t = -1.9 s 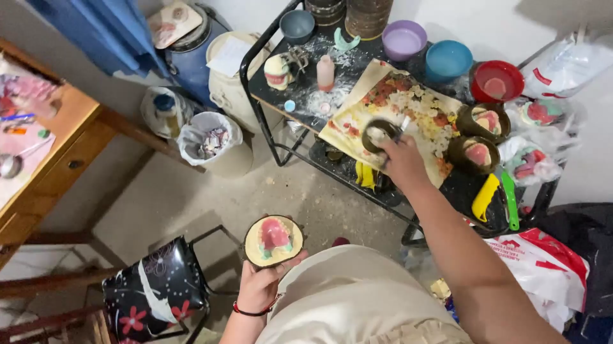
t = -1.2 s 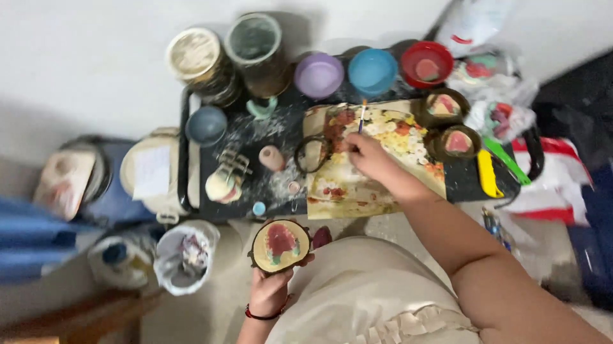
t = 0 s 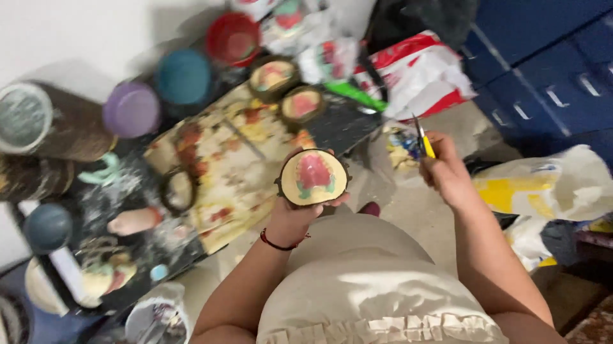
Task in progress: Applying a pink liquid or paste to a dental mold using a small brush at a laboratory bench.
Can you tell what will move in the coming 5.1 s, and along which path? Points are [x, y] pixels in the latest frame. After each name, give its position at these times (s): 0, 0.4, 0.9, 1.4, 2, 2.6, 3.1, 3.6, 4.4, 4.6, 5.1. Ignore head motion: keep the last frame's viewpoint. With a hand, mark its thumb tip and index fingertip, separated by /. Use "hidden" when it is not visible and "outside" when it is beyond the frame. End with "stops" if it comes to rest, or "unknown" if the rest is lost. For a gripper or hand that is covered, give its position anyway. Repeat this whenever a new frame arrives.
dental flask with pink wax denture: [313, 178] [487, 157] [582, 102] [577, 84] [573, 94] [558, 110] [571, 111] [569, 103] [550, 131] [562, 132] [542, 134]
yellow utility knife: [425, 143] [563, 163] outside [599, 106] [606, 111] [595, 131] [605, 133] [596, 132] [550, 177] [577, 177] [606, 142]
left hand: [328, 206]/[318, 161] [488, 186]/[470, 126] [577, 133]/[588, 66] [572, 109]/[580, 57] [572, 124]/[571, 66] [561, 143]/[556, 82] [579, 142]/[578, 87] [580, 136]/[568, 79] [561, 165]/[588, 88] [568, 98]/[585, 97] [527, 102]/[553, 112]
right hand: [426, 159]/[421, 141] [576, 162]/[556, 155] [598, 135]/outside [584, 117]/outside [591, 121]/outside [596, 136]/outside [594, 146]/outside [591, 143]/[612, 133] [566, 142]/[557, 132] [583, 138]/[576, 130] [600, 139]/outside

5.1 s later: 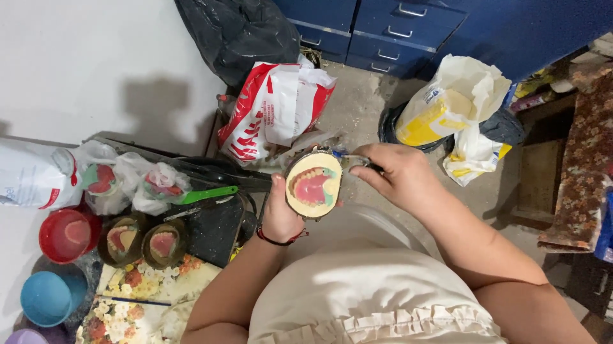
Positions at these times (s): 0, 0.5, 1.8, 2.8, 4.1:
dental flask with pink wax denture: [314, 183] [316, 182] [313, 170] [313, 170] [300, 170]
yellow utility knife: [360, 161] [344, 170] [338, 174] [331, 173] [325, 174]
left hand: [277, 175]/[314, 155] [277, 171]/[313, 143] [272, 155]/[329, 169] [283, 142]/[316, 159] [285, 183]/[282, 141]
right hand: [349, 169]/[354, 153] [350, 171]/[353, 167] [322, 208]/[353, 170] [326, 202]/[347, 161] [317, 187]/[338, 180]

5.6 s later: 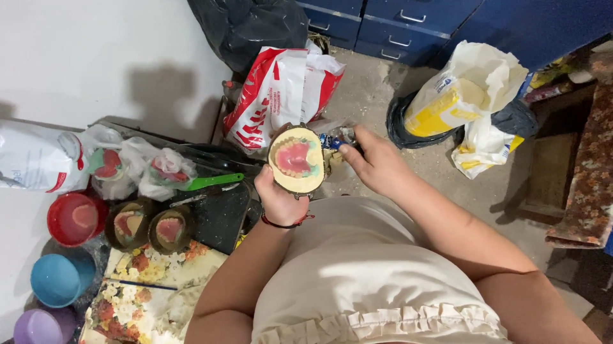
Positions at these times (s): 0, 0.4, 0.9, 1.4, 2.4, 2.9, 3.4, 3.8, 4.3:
dental flask with pink wax denture: [297, 160] [297, 158] [298, 154] [304, 154] [278, 233] outside outside outside outside
yellow utility knife: [349, 138] [354, 145] [355, 139] [375, 139] [354, 130] [213, 243] [195, 257] [195, 257] hidden
left hand: [268, 168]/[282, 139] [272, 164]/[291, 134] [277, 164]/[300, 135] [286, 172]/[283, 131] [309, 256]/[241, 221] outside outside outside outside
right hand: [343, 147]/[352, 146] [345, 153]/[358, 149] [354, 149]/[358, 136] [360, 144]/[376, 143] [360, 154]/[352, 130] [216, 262]/[189, 264] outside outside outside

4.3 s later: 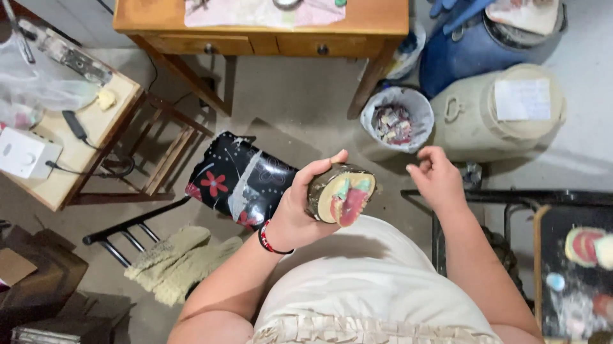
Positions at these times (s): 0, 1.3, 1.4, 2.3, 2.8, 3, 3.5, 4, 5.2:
dental flask with pink wax denture: [342, 195] outside outside outside outside outside outside outside [240, 5]
left hand: [356, 217]/[333, 162] outside outside outside [240, 6]/outside [236, 0]/outside [233, 11]/outside [222, 10]/outside [229, 18]/outside
right hand: [412, 170]/[423, 157] outside outside outside outside outside outside outside outside

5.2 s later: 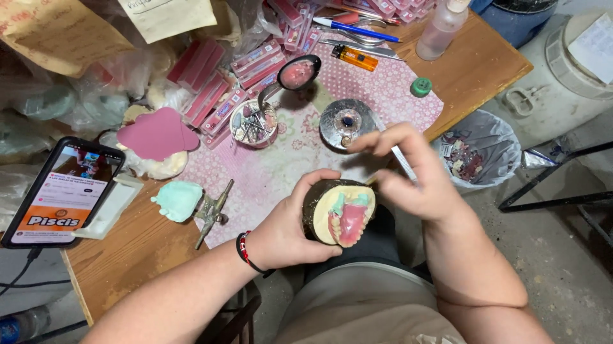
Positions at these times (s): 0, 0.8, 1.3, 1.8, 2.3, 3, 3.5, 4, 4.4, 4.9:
dental flask with pink wax denture: [340, 212] [318, 180] stops
metal wax spatula: [395, 150] [396, 123] [399, 117] [400, 118] [386, 118] [392, 116] [393, 115] [394, 114] [387, 114] [384, 79]
left hand: [339, 248]/[336, 173] [329, 218]/[302, 148] [332, 219]/[306, 151] stops
right hand: [369, 173]/[374, 155] [398, 117]/[390, 116] [404, 110]/[390, 112] [407, 110]/[391, 113] [396, 111]/[378, 113] [404, 108]/[386, 110] [405, 108]/[388, 110] [408, 108]/[389, 110] [398, 106]/[381, 109] [386, 67]/[365, 75]

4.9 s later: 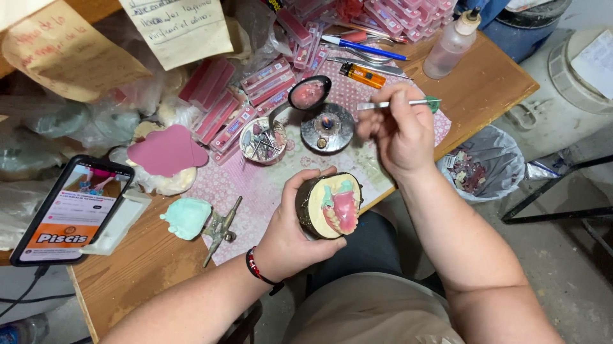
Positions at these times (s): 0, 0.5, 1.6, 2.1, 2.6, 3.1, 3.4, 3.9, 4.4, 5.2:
metal wax spatula: [397, 103] [371, 100] outside [361, 6] outside outside outside [374, 37] [376, 79] [381, 127]
black ladle holding pink wax: [308, 94] [315, 114] stops
left hand: [346, 243]/[320, 173] [341, 242]/[319, 175] [344, 240]/[327, 174] [343, 244]/[327, 177] [350, 246]/[332, 177] [350, 247]/[332, 178] [351, 246]/[331, 179] [347, 244]/[328, 177] [345, 243]/[324, 176] [339, 231]/[305, 166]
right hand: [401, 92]/[378, 98] [361, 101]/[354, 101] [348, 15]/[345, 11] [362, 4]/outside [346, 38]/[360, 11] [351, 21]/[354, 14] [353, 21]/[354, 16] [373, 22]/[371, 17] [338, 102]/[372, 97] [381, 121]/[374, 119]

